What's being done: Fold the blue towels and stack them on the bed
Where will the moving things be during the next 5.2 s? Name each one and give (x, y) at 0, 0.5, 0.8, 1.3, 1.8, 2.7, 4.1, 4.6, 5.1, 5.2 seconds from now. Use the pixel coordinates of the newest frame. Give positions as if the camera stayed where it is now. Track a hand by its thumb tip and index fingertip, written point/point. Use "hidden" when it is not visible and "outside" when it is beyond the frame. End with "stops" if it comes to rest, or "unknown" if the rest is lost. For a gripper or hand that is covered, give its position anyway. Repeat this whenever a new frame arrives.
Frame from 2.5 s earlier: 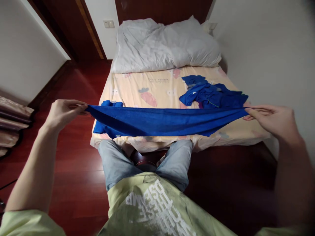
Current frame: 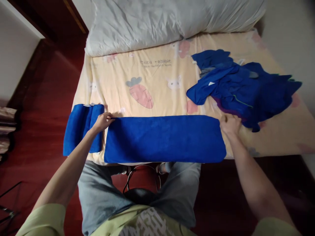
blue towel: (165, 139) (165, 139) (165, 139) (165, 136) (164, 132) (164, 132) (158, 135) (159, 134) (159, 137) (159, 137)
left hand: (115, 119)/(114, 118) (112, 118)/(112, 118) (111, 119)/(113, 119) (108, 114)/(110, 113) (110, 110)/(111, 109) (124, 121)/(119, 113) (104, 158)/(111, 151) (107, 156)/(109, 154) (102, 162)/(108, 160) (102, 162)/(108, 159)
right hand: (223, 117)/(222, 117) (213, 121)/(217, 118) (212, 120)/(215, 120) (220, 113)/(223, 110) (215, 110)/(215, 107) (196, 118)/(201, 111) (220, 151)/(228, 154) (219, 154)/(226, 156) (222, 153)/(230, 158) (222, 154)/(230, 160)

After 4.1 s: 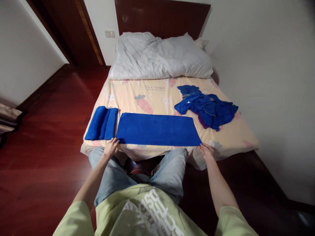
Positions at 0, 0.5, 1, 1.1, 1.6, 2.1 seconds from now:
left hand: (116, 144)/(120, 141) (118, 143)/(119, 143) (114, 148)/(118, 148) (114, 148)/(118, 148) (114, 153)/(118, 145) (114, 153)/(118, 145)
right hand: (198, 142)/(203, 144) (198, 144)/(202, 146) (200, 143)/(205, 146) (199, 144)/(205, 147) (166, 147)/(167, 150) (160, 143)/(159, 148)

